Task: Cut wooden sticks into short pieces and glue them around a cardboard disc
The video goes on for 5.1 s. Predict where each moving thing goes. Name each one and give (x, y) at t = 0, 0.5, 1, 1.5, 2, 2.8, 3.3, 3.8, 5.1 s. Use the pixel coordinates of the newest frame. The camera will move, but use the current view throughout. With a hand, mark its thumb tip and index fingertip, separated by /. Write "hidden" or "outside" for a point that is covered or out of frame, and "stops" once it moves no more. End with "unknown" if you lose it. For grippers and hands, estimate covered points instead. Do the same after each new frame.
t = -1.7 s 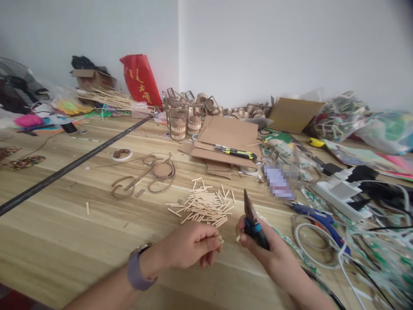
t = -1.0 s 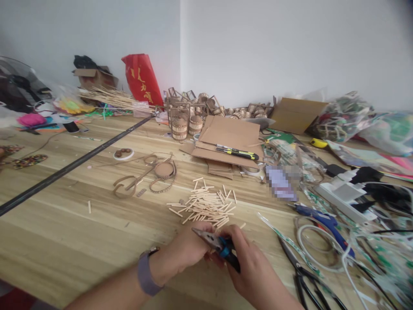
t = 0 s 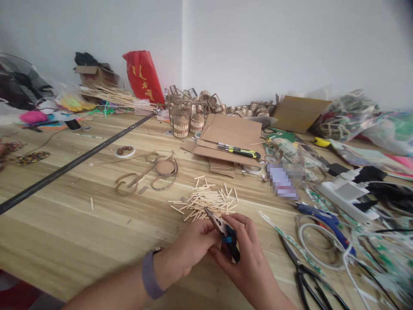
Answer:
blue-handled long-nose pliers: (227, 237) (246, 233) (237, 240) (234, 240) (234, 241) (230, 239) (231, 239) (232, 241) (231, 232)
small bunch of wooden sticks: (217, 244) (210, 211) (213, 224) (218, 230) (218, 233) (216, 229) (216, 228) (217, 228) (220, 232)
left hand: (230, 237)/(227, 240) (216, 211)/(215, 223) (220, 222)/(215, 238) (227, 231)/(218, 245) (228, 232)/(220, 246) (225, 229)/(215, 244) (224, 225)/(217, 242) (225, 226)/(219, 243) (220, 237)/(225, 241)
right hand: (217, 243)/(220, 216) (237, 243)/(231, 231) (233, 248)/(223, 242) (228, 254)/(219, 247) (227, 255)/(219, 256) (223, 250)/(217, 251) (226, 254)/(222, 253) (225, 251)/(220, 250) (230, 233)/(227, 229)

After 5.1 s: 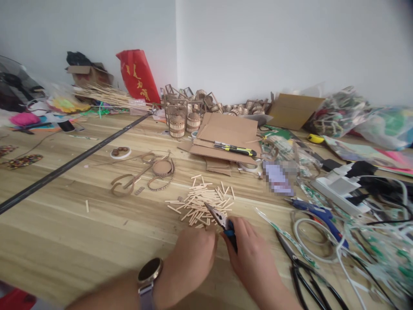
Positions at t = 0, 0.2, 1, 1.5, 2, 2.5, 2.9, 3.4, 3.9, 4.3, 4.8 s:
blue-handled long-nose pliers: (228, 230) (242, 222) (236, 228) (228, 233) (235, 225) (244, 219) (248, 217) (251, 215) (255, 215) (254, 217) (263, 214)
small bunch of wooden sticks: (217, 231) (216, 230) (217, 239) (212, 234) (203, 206) hidden hidden hidden hidden hidden hidden
left hand: (217, 235)/(222, 239) (220, 230)/(216, 245) (230, 229)/(227, 244) (224, 223)/(224, 237) (203, 196)/(207, 202) (179, 186)/(185, 180) (221, 238)/(221, 207) (219, 198)/(219, 184) (180, 190)/(182, 188) (177, 196)/(180, 200) (151, 182)/(146, 189)
right hand: (227, 231)/(224, 227) (233, 226)/(233, 227) (225, 237)/(222, 226) (216, 245)/(216, 223) (223, 233)/(224, 218) (235, 223)/(235, 217) (238, 219)/(238, 216) (243, 217)/(244, 212) (249, 218)/(252, 210) (250, 220)/(253, 211) (258, 217)/(264, 212)

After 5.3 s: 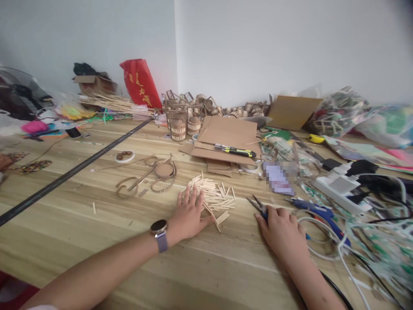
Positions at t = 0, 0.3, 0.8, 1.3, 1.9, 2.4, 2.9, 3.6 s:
blue-handled long-nose pliers: (265, 214) (264, 212) (273, 219) stops
left hand: (217, 218)/(202, 191) (209, 199)/(203, 179) (209, 211)/(206, 187) (171, 186)/(166, 182) (169, 186)/(163, 177) stops
right hand: (259, 213)/(267, 211) (250, 212)/(258, 200) (219, 209)/(222, 191) (234, 206)/(234, 193) (351, 251)/(343, 253) (364, 249)/(336, 233) (348, 243)/(328, 222) (325, 183)/(326, 190)

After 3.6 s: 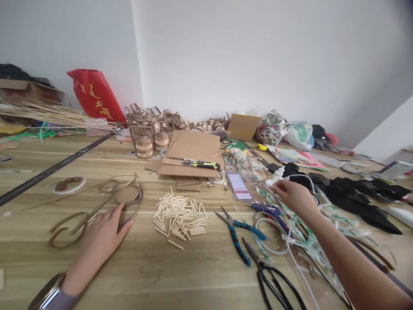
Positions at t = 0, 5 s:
left hand: (129, 218)/(122, 205) (154, 231)/(150, 203)
right hand: (270, 187)/(272, 192) (259, 147)/(265, 156)

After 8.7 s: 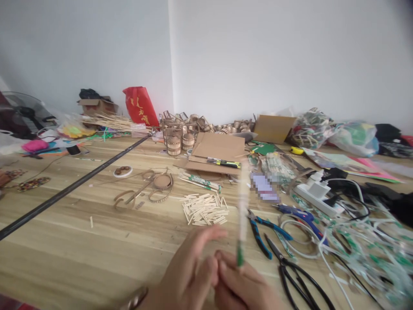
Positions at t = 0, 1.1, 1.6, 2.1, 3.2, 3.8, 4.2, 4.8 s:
clear and green chopstick wrapper: (242, 224) (205, 233) (293, 243) (384, 254) hidden hidden hidden hidden
long wooden chopstick: (243, 211) (196, 214) (170, 208) (178, 232) (216, 224) (220, 219) (228, 218) (225, 208)
long wooden chopstick: (241, 211) (194, 206) (174, 202) (184, 222) (204, 227) (214, 224) stops
left hand: (210, 267)/(216, 244) (188, 191)/(196, 196) (164, 188)/(169, 187) (181, 199)/(183, 204) (203, 200)/(207, 210) (195, 209)/(195, 216) (211, 226)/(209, 232) (234, 237)/(232, 261)
right hand: (218, 261)/(213, 290) (207, 242)/(205, 269) unknown

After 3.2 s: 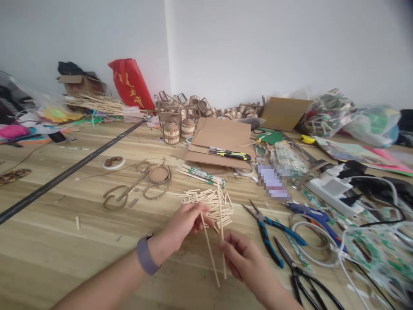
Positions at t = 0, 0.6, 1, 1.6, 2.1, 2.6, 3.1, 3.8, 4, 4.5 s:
blue-handled long-nose pliers: (267, 226) (267, 226) (267, 226) (267, 226) (267, 226) (266, 226) (274, 211) (235, 223) (233, 223) (238, 241)
long wooden chopstick: (221, 231) (225, 224) (236, 224) (235, 217) (204, 175) (206, 189) (206, 194) (211, 203) stops
long wooden chopstick: (210, 248) (223, 245) stops
left hand: (206, 201)/(210, 211) (196, 208)/(196, 216) (215, 233)/(213, 239) (250, 265)/(246, 290) (215, 209)/(221, 217) (213, 215)/(213, 226) (214, 215)/(213, 227) (227, 222)/(226, 232) (221, 223)/(222, 233) (210, 222)/(209, 238)
right hand: (214, 239)/(225, 254) (220, 236)/(226, 252) (222, 234)/(225, 248) (232, 209)/(230, 217) (279, 209)/(280, 216) (263, 245)/(272, 220) (276, 225)/(273, 209) (222, 236)/(230, 216) (222, 238)/(227, 219) (247, 266)/(233, 254)

